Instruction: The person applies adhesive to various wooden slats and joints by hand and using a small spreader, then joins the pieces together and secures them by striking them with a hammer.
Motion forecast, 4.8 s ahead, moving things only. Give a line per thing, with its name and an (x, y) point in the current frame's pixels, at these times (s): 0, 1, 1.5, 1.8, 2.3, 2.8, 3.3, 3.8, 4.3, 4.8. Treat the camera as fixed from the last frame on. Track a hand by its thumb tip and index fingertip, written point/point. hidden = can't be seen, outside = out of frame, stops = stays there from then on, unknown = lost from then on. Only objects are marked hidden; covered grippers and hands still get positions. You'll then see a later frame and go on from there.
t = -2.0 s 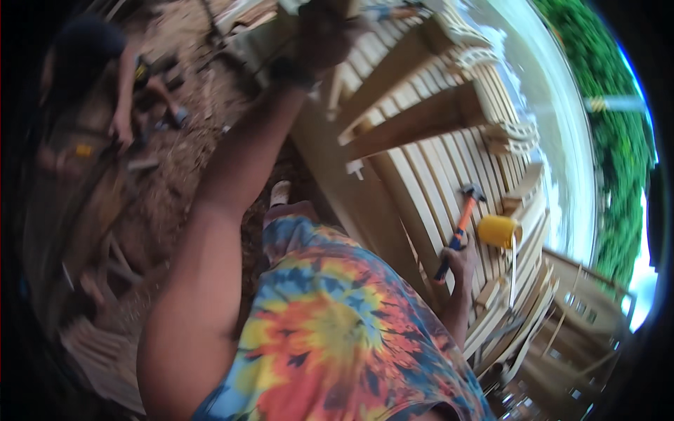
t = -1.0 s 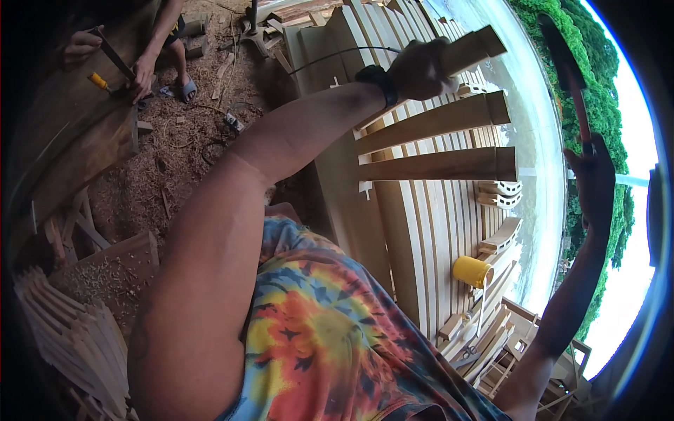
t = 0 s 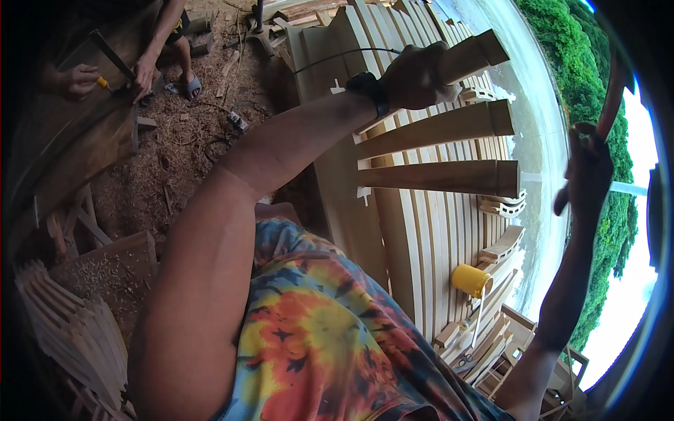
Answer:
claw hammer with orange and black handle: (609, 111) (562, 112) (517, 118) (515, 112) (553, 193) (517, 154) (440, 215) (440, 250) stops
flat wooden glue spreader stick: (479, 314) (479, 314) (479, 314) (479, 314) (479, 314) (479, 314) (479, 314) (480, 302) (479, 314) (455, 354)
wooden slat with tenon ends: (440, 72) (430, 79) (431, 83) (428, 84) (409, 79) (405, 80) (395, 69) hidden hidden hidden
wooden slat with tenon ends: hidden hidden hidden hidden hidden hidden hidden (504, 269) (504, 269) (481, 262)
left hand: (453, 89)/(450, 61) (443, 99)/(439, 68) (437, 102)/(439, 63) (438, 100)/(438, 72) (429, 101)/(433, 51) (422, 91)/(422, 62) (402, 62)/(399, 26) (481, 160)/(498, 112) (506, 278)/(516, 271) (485, 275)/(483, 267)
right hand: (567, 132)/(568, 120) (547, 145)/(549, 134) (530, 147)/(532, 135) (529, 156)/(530, 143) (525, 214)/(530, 208) (523, 211)/(525, 206) (427, 234)/(431, 232) (468, 309)/(478, 301) (461, 333)/(471, 319) (438, 364)/(442, 362)

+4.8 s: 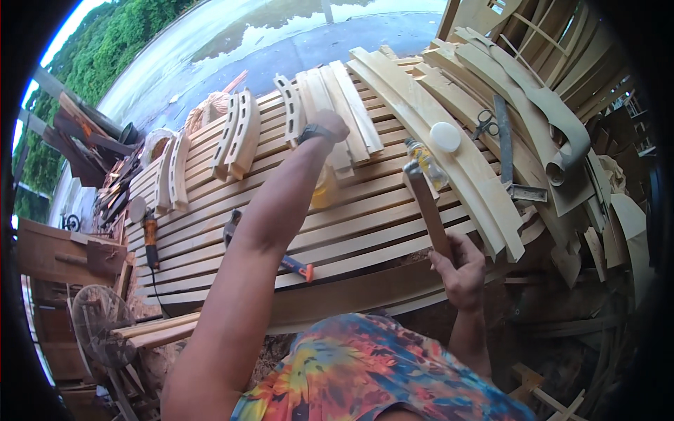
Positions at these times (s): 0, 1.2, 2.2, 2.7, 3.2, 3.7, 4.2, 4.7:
flat wooden glue spreader stick: (429, 213) (287, 272) (274, 310) (274, 309) (295, 288) (267, 300) (269, 313) (263, 310)
wooden slat with tenon ends: (329, 132) (229, 302) (245, 317) (248, 314) (242, 313) (243, 306) (247, 308) (244, 312)
left hand: (343, 124)/(337, 124) (243, 303)/(232, 287) (249, 327)/(243, 318) (254, 326)/(252, 326) (249, 326)/(243, 316) (248, 321)/(241, 311) (248, 323)/(241, 312) (248, 327)/(241, 314)
right hand: (435, 251)/(440, 234) (332, 279)/(314, 265) (318, 307)/(298, 300) (308, 306)/(288, 295) (333, 299)/(312, 282) (311, 299)/(292, 284) (315, 314)/(292, 300) (314, 307)/(289, 302)

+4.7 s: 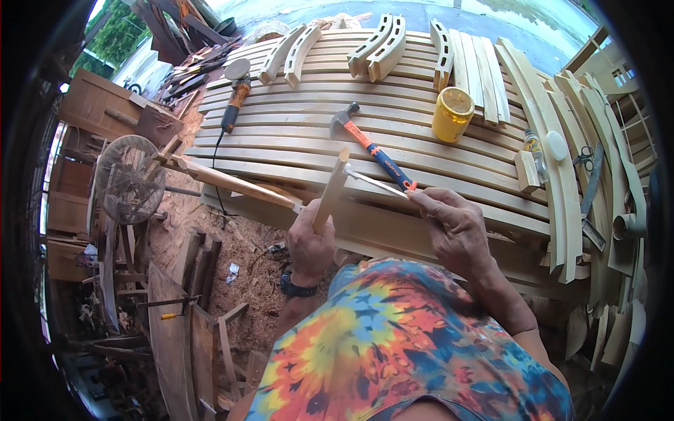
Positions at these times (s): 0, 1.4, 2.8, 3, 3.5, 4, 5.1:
claw hammer with orange and black handle: (370, 146) (370, 146) (370, 146) (370, 146) (370, 146) (370, 146) (387, 140)
flat wooden glue spreader stick: (383, 186) (379, 184) (514, 116) (485, 122) (467, 108) (485, 124) (485, 124)
wooden slat with tenon ends: (330, 196) (322, 201) (286, 220) (271, 234) (256, 257) (253, 267) (178, 181)
left hand: (326, 213)/(325, 196) (324, 218)/(321, 212) (299, 234)/(295, 232) (289, 244)/(284, 247) (277, 254)/(275, 250) (200, 276)/(222, 256) (170, 168)/(165, 171)
right hand: (429, 210)/(412, 192) (430, 200)/(408, 186) (516, 132)/(519, 113) (502, 134)/(500, 125) (475, 116)/(475, 109) (360, 262)/(336, 214) (392, 154)/(393, 133)

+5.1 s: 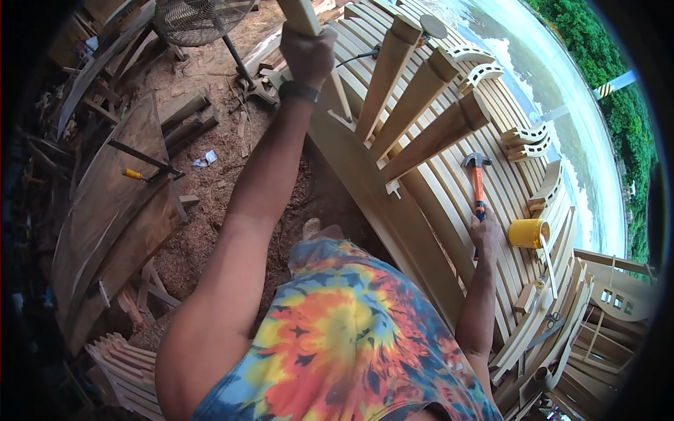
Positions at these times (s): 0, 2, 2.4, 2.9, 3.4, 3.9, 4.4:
claw hammer with orange and black handle: (479, 200) (511, 163) (510, 10) outside (529, 9) (482, 11) (452, 5)
wooden slat with tenon ends: (314, 47) (346, 52) (352, 49) stops
left hand: (325, 28)/(313, 23) (371, 45)/(350, 37) (372, 53)/(358, 43) (377, 60)/(359, 51) (379, 59)/(355, 44) (381, 63)/(359, 45) (383, 66)/(346, 36)
right hand: (475, 213)/(487, 200) (506, 171)/(504, 167) (531, 51)/(523, 21) (492, 20)/outside (496, 41)/(485, 5) (499, 48)/(493, 10) (493, 68)/(478, 7)

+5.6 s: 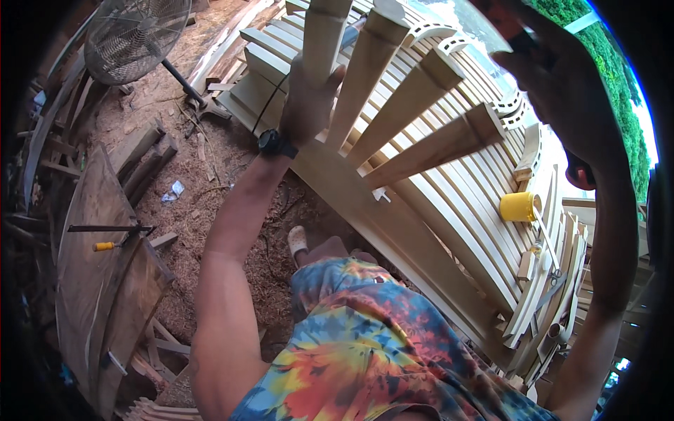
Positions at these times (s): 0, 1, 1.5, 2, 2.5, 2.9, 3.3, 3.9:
claw hammer with orange and black handle: (511, 26) (487, 107) (452, 188) (459, 194) stops
flat wooden glue spreader stick: (547, 238) (547, 238) (547, 238) (547, 238) (547, 238) (547, 238) (547, 238) (539, 215)
curved wooden rail with fitted slats: (402, 114) (402, 114) (402, 114) (402, 114) (364, 113) (515, 43) (558, 80) (547, 95)
wooden slat with tenon ends: (362, 76) (362, 76) (362, 76) (362, 76) (344, 90) outside (528, 38) (522, 70)
wooden slat with tenon ends: (318, 58) (321, 76) (325, 74) (325, 74) (313, 74) outside (541, 38) (526, 74)
left hand: (344, 78)/(344, 52) (319, 114)/(334, 93) (297, 157)/(276, 134) (333, 170)/(312, 144) (328, 89)/(339, 72) (330, 6)/outside (480, 19)/outside (490, 43)/(482, 24)
right hand: (499, 52)/(491, 9) (492, 137)/(494, 135) (449, 199)/(455, 191) (396, 187)/(399, 172) (392, 162)/(395, 144) (462, 109)/(459, 95) (549, 164)/(559, 151) (531, 231)/(528, 227)

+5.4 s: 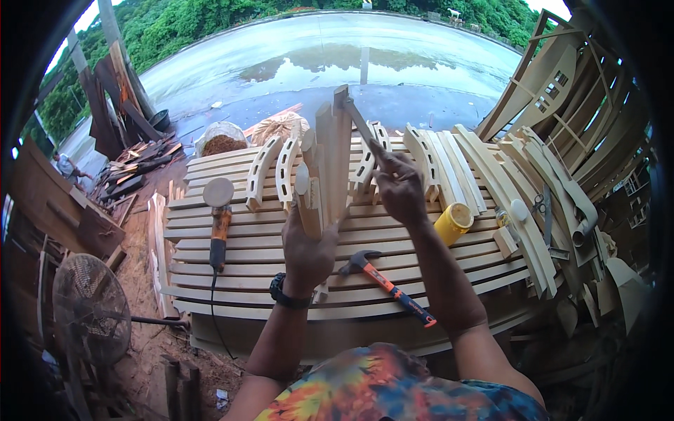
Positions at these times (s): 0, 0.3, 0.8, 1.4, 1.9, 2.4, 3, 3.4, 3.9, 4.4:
flat wooden glue spreader stick: (361, 125) (382, 120) (389, 114) (392, 116) (382, 120) (385, 109) (375, 115) (371, 120) (381, 110) (364, 133)
curved wooden rail with fitted slats: (326, 168) (332, 168) (336, 168) (327, 166) (324, 168) (326, 169) (323, 168) (319, 169) (315, 167) (311, 168)
wooden slat with tenon ends: (310, 153) (318, 150) (325, 149) (314, 149) (310, 148) (312, 149) (306, 149) (303, 149) (298, 149) (295, 149)
wooden slat with tenon ends: (310, 208) (319, 208) (325, 208) (319, 207) (316, 206) (319, 206) (321, 207) (317, 208) (307, 204) (304, 204)
left hand: (331, 223)/(320, 197) (331, 227)/(316, 180) (333, 227)/(316, 174) (332, 227)/(313, 175) (332, 224)/(315, 179) (331, 223)/(312, 172) (337, 222)/(320, 175) (337, 218)/(326, 186) (328, 222)/(310, 178) (327, 222)/(307, 175)
right hand: (381, 169)/(373, 137) (429, 148)/(406, 125) (432, 146)/(411, 121) (421, 138)/(412, 115) (409, 137)/(402, 117) (426, 127)/(411, 105) (421, 132)/(403, 112) (420, 134)/(402, 113) (426, 134)/(414, 109) (409, 149)/(390, 129)

